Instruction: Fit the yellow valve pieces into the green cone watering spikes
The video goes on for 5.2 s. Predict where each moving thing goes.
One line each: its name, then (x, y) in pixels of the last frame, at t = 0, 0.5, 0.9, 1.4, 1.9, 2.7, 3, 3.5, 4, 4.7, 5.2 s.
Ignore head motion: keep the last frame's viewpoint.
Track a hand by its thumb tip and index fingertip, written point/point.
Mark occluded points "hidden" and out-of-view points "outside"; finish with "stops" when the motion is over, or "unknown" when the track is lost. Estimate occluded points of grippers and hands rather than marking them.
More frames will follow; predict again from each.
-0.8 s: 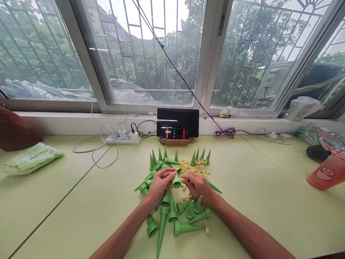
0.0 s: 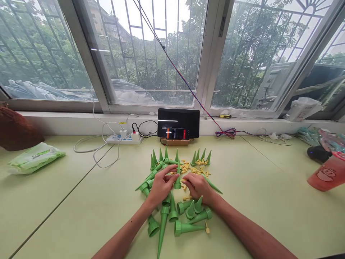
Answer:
green cone watering spike: (178, 178) (180, 175) (181, 175) (182, 178) (182, 175) stops
small yellow valve piece: (182, 181) (184, 178) (184, 177) (185, 176) (186, 173) (188, 172) (188, 173) (187, 174) stops
left hand: (180, 175)/(179, 168) (181, 176)/(183, 171) (181, 174)/(182, 180) (183, 177)/(182, 176) (183, 178)/(181, 172) (184, 180)/(183, 172) (183, 180)/(183, 171) (182, 179)/(182, 172) (182, 180)/(181, 179) (183, 179)/(181, 175) (176, 170)/(180, 179)
right hand: (185, 181)/(183, 184) (185, 179)/(184, 181) (185, 178)/(184, 180) (187, 176)/(186, 178) (189, 175)/(187, 177) (190, 174)/(188, 177) (189, 174)/(188, 177) (189, 175)/(188, 179) (188, 176)/(186, 180) stops

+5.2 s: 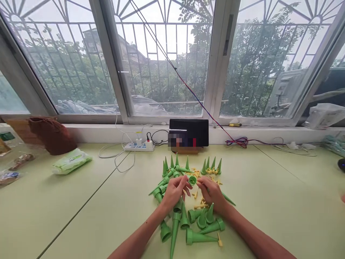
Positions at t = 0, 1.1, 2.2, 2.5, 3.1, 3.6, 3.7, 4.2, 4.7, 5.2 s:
left hand: (187, 176)/(191, 186) (193, 182)/(193, 178) (194, 186)/(194, 179) (193, 185)/(196, 178) (190, 178)/(189, 184) (195, 183)/(192, 193) (195, 184)/(192, 192) (194, 186)/(193, 189) (194, 187)/(192, 188) (188, 175)/(190, 191)

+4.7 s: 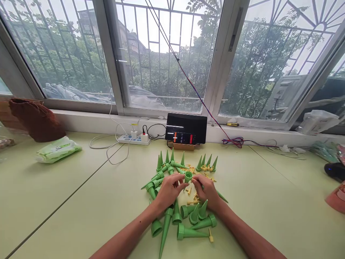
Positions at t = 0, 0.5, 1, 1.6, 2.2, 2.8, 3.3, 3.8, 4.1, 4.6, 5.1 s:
left hand: (188, 183)/(186, 185) (183, 171)/(183, 187) (186, 176)/(186, 189) (189, 180)/(186, 187) (188, 182)/(190, 175) (184, 175)/(185, 175) (188, 178)/(183, 190) (190, 183)/(184, 187) (190, 184)/(185, 187) (188, 181)/(188, 183) (185, 174)/(183, 189)

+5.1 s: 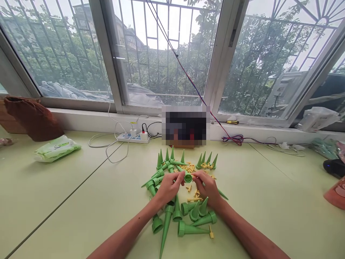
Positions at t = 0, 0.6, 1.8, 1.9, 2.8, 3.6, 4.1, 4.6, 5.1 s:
left hand: (185, 172)/(183, 186) (187, 173)/(186, 175) (184, 175)/(190, 173) (183, 172)/(185, 169) (189, 180)/(185, 187) (187, 179)/(188, 179) (185, 171)/(182, 185) (188, 176)/(186, 178) (188, 179)/(188, 175)

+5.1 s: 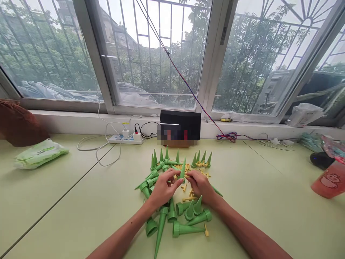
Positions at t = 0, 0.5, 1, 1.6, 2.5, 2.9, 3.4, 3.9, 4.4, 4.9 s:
green cone watering spike: (183, 171) (184, 172) (181, 177) (182, 176) (181, 177) (181, 178) (181, 175) (181, 174) (182, 173) (183, 172)
left hand: (183, 179)/(183, 175) (181, 176)/(183, 170) (181, 174)/(175, 187) (184, 179)/(183, 180) (179, 171)/(179, 188) (182, 173)/(178, 188) (183, 174)/(181, 183) (183, 176)/(180, 185) (184, 177)/(181, 182) (184, 179)/(184, 173)

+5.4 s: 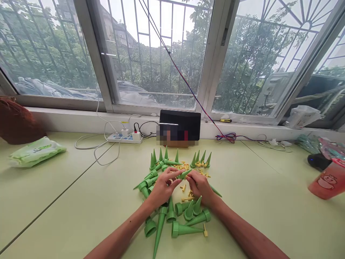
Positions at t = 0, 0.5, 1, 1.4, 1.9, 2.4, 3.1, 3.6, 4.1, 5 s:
left hand: (182, 179)/(186, 171) (179, 173)/(177, 186) (184, 180)/(180, 185) (183, 181)/(179, 184) (181, 181)/(179, 187) (183, 179)/(181, 185) (184, 177)/(183, 182) (182, 176)/(180, 176) (182, 178)/(183, 174) (179, 180)/(179, 180)
right hand: (188, 177)/(186, 182) (187, 177)/(185, 178) (187, 177)/(185, 179) (188, 177)/(186, 182) (187, 177)/(187, 184) (188, 178)/(186, 184) (185, 181)/(185, 177) (186, 178)/(183, 175) stops

